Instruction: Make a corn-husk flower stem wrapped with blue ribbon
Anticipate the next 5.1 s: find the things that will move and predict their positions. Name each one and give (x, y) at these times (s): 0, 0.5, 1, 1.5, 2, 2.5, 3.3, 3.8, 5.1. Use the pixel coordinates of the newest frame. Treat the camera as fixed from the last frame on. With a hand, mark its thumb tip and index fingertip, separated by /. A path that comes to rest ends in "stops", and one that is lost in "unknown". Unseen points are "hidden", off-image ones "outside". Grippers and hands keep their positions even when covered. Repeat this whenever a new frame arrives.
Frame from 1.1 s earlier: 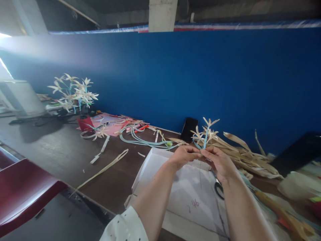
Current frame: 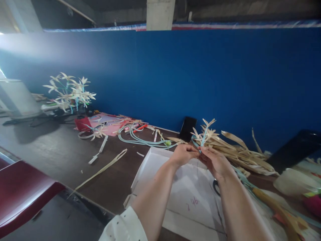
corn-husk flower sprig with blue stem: (204, 137) (202, 138) (199, 137) (198, 136) (208, 138) (197, 135) (196, 139) stops
left hand: (201, 154)/(199, 154) (199, 155)/(199, 156) (200, 154)/(200, 154) (198, 154)/(198, 155) (195, 152)/(198, 154) (196, 149)/(197, 150) (196, 154)/(197, 156) stops

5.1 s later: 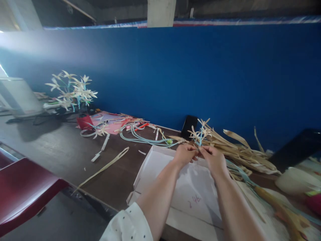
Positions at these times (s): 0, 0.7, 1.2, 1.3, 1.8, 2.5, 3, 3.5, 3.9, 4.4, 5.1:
corn-husk flower sprig with blue stem: (200, 136) (197, 134) (196, 134) (197, 134) (201, 132) (189, 131) (187, 161) (185, 164) (187, 164) (193, 175) (195, 176)
light blue ribbon bundle: (235, 168) (204, 149) (231, 166) (231, 166) (231, 166) (231, 166) (207, 161) (204, 157) (205, 151) (209, 152) (209, 152)
left hand: (199, 151)/(199, 153) (197, 149)/(198, 150) (196, 149)/(197, 150) (196, 149)/(198, 151) (196, 147)/(196, 148) (204, 142)/(209, 140) (206, 156)/(208, 156) (200, 158)/(204, 158) (197, 149)/(199, 147) (200, 155)/(198, 152) (198, 158)/(197, 155)
right hand: (199, 147)/(199, 148) (208, 143)/(206, 142) (197, 147)/(196, 147) (198, 148)/(196, 147) (201, 146)/(199, 146) (208, 146)/(203, 146) (207, 155)/(207, 150) (207, 154)/(206, 147) (227, 140)/(228, 137) (199, 154)/(196, 151) (199, 156)/(197, 156)

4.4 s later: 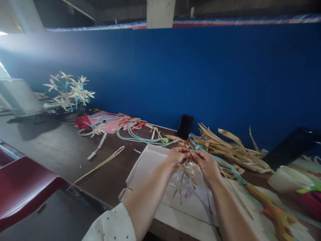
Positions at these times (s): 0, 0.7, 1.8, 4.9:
corn-husk flower sprig with blue stem: (186, 173) (187, 174) (188, 176) (183, 160)
black-handled scissors: (212, 183) (212, 183) (212, 183) (200, 171)
left hand: (193, 153)/(191, 151) (191, 156)/(190, 154) (193, 155)/(194, 154) (182, 143)/(180, 147)
right hand: (192, 152)/(190, 150) (192, 154)/(191, 154) (194, 153)/(193, 155) (192, 169)/(190, 163)

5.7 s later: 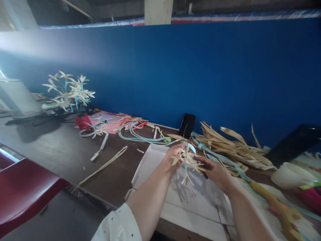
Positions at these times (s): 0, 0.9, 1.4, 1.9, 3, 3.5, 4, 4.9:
black-handled scissors: (203, 170) (198, 165) (198, 163) (198, 161) stops
right hand: (197, 167)/(193, 158) (192, 165)/(189, 155) (192, 165)/(188, 155) (197, 163)/(191, 155) (200, 160)/(192, 156) (198, 160)/(192, 156) (197, 160)/(191, 157) (195, 160)/(193, 163)

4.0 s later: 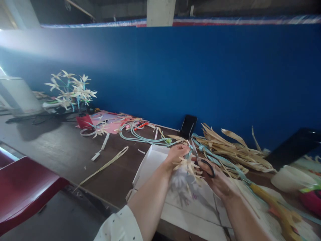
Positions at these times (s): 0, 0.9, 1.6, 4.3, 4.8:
black-handled scissors: (200, 162) (201, 162) (202, 163) (217, 172) (218, 173)
right hand: (199, 162)/(192, 159) (196, 161)/(194, 164) (197, 161)/(200, 170) (212, 173)/(216, 176) (213, 173)/(222, 177)

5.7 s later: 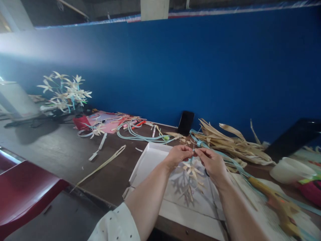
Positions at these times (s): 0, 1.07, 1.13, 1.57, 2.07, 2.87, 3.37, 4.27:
corn-husk flower sprig with blue stem: (191, 170) (194, 169) (194, 168) (196, 169) (195, 170) (195, 169) (198, 172) (196, 169)
right hand: (196, 149)/(194, 151) (198, 150)/(197, 152) (198, 151)/(197, 153) (198, 150)/(197, 154) (197, 150)/(197, 153) (203, 147)/(199, 150) (196, 149)/(196, 152) (201, 148)/(196, 151)

